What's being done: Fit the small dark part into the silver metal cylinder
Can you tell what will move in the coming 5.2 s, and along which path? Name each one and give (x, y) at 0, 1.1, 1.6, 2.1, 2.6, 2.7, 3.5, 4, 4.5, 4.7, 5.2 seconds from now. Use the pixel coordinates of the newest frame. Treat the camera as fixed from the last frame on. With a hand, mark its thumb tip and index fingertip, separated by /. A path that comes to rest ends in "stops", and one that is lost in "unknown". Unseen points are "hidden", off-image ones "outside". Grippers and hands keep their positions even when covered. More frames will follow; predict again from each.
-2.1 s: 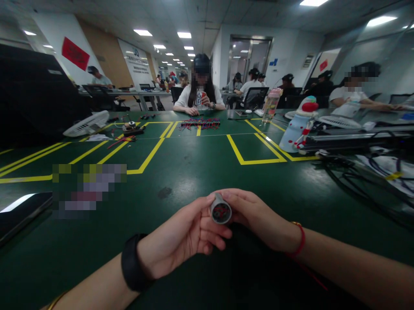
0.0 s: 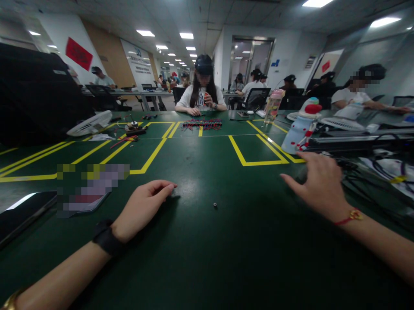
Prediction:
silver metal cylinder: hidden (308, 173) (308, 173) (308, 173) (249, 184) (227, 200) (224, 210) (224, 196) stops
left hand: (177, 185)/(178, 188) (175, 188)/(174, 190) (175, 189)/(175, 191) (176, 189)/(176, 191) (211, 205)/(211, 178) (224, 208)/(229, 183) (225, 198)/(228, 218) (227, 206)/(228, 203) (220, 193)/(223, 187) (225, 191)/(225, 190) (216, 204)/(216, 202)
right hand: (284, 176)/(294, 155) (313, 163)/(314, 163) (312, 164)/(318, 165) (314, 166)/(316, 166) (256, 175)/(249, 177) (234, 185)/(225, 191) (227, 199)/(219, 192) (226, 213)/(218, 188) (222, 210)/(223, 178) (221, 211)/(222, 179) (225, 208)/(222, 189)

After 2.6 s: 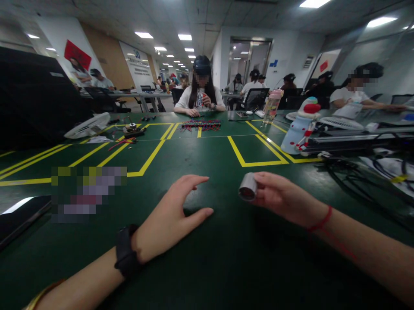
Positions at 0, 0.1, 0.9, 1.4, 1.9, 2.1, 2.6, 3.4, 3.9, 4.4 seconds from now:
silver metal cylinder: (248, 187) (226, 203) (223, 215) (222, 200) (223, 199) (223, 199) (224, 198) (270, 181) (301, 170) (301, 170)
left hand: (209, 209)/(210, 180) (223, 212)/(228, 186) (224, 202)/(228, 222) (226, 210)/(228, 207) (219, 196)/(222, 190) (224, 194)/(224, 193) (215, 207)/(215, 205) (171, 183)/(172, 185) (172, 185)/(172, 188) (174, 188)/(174, 190)
right hand: (255, 177)/(248, 179) (233, 188)/(224, 194) (226, 202)/(218, 195) (225, 217)/(217, 191) (221, 214)/(222, 180) (220, 214)/(221, 181) (225, 211)/(221, 191) (274, 179)/(281, 159) (280, 161)/(278, 161) (313, 160)/(315, 163)

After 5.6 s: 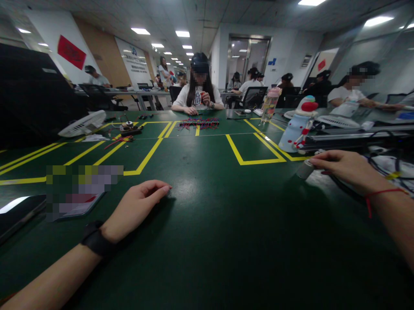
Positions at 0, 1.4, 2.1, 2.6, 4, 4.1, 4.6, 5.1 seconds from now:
silver metal cylinder: (305, 170) (219, 193) (220, 193) (300, 168) (304, 169) (304, 169) (304, 169) (297, 162)
left hand: (172, 188)/(172, 189) (210, 194)/(214, 182) (213, 201)/(213, 200) (161, 180)/(164, 182) (165, 184)/(165, 187) (165, 184)/(164, 186) (163, 184)/(164, 187) (170, 186)/(169, 186)
right hand: (310, 161)/(311, 162) (220, 203)/(218, 188) (219, 204)/(218, 185) (294, 169)/(302, 160) (312, 160)/(314, 161) (312, 160)/(314, 159) (310, 162)/(313, 161) (292, 166)/(304, 158)

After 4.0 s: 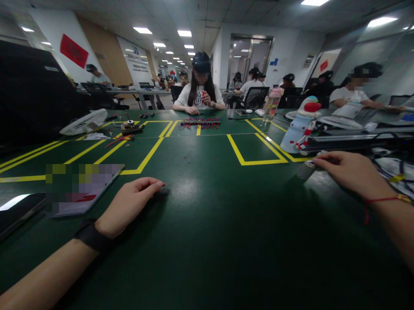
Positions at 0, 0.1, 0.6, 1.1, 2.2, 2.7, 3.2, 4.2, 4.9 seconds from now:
silver metal cylinder: (306, 171) (306, 171) (306, 171) (300, 163) (219, 194) (221, 195) (222, 195) (308, 169) (305, 171)
small dark part: hidden hidden hidden hidden hidden hidden (218, 181) (215, 204) hidden
left hand: (166, 184)/(165, 186) (165, 184)/(165, 186) (164, 184)/(164, 186) (170, 186)/(170, 186) (218, 212)/(221, 187) (220, 192)/(223, 189) (217, 183)/(217, 183) (171, 183)/(175, 184) (174, 186)/(176, 189)
right hand: (315, 161)/(317, 162) (315, 161)/(317, 160) (312, 163)/(316, 163) (294, 167)/(306, 159) (223, 200)/(230, 182) (220, 209)/(221, 185) (222, 208)/(219, 186) (295, 168)/(309, 155) (297, 154)/(297, 153)

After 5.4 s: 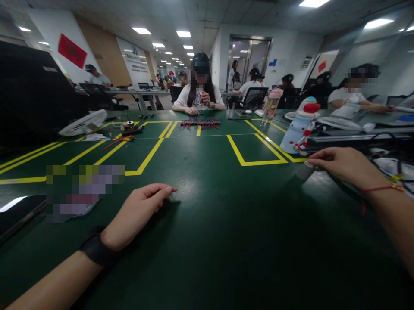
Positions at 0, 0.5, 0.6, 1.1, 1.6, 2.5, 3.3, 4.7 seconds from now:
silver metal cylinder: (305, 171) (305, 171) (305, 171) (273, 168) (216, 210) (223, 196) (298, 171) (310, 173)
small dark part: hidden hidden hidden hidden hidden (221, 182) (216, 204) hidden
left hand: (174, 188)/(177, 190) (174, 188)/(177, 191) (174, 188)/(176, 191) (182, 191)/(183, 189) (223, 214)/(228, 198) (219, 183)/(220, 185) (174, 185)/(175, 186) (175, 188)/(176, 192)
right hand: (310, 161)/(313, 161) (311, 162)/(313, 162) (311, 163)/(312, 161) (279, 167)/(279, 159) (224, 193)/(218, 200) (222, 209)/(222, 183) (292, 171)/(299, 163) (317, 165)/(319, 165)

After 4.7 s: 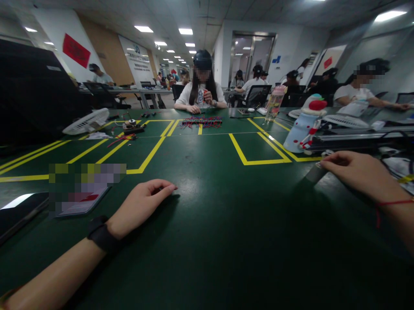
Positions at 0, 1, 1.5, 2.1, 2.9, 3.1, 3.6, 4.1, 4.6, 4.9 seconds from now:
silver metal cylinder: (316, 173) (315, 172) (252, 186) (224, 197) (314, 171) stops
small dark part: hidden hidden hidden (217, 180) (216, 204) (216, 204) hidden hidden hidden hidden
left hand: (176, 187)/(177, 191) (176, 188)/(176, 191) (194, 188)/(196, 188) (215, 184)/(218, 184) (172, 182)/(174, 185) (177, 183)/(177, 188) (175, 186)/(176, 192) stops
right hand: (323, 165)/(325, 165) (315, 170)/(328, 166) (256, 189)/(258, 175) (224, 208)/(222, 188) (306, 173)/(318, 161) (271, 186)/(274, 167) (274, 166)/(274, 166) (323, 161)/(325, 162) (318, 164)/(322, 165) (321, 163)/(320, 163)

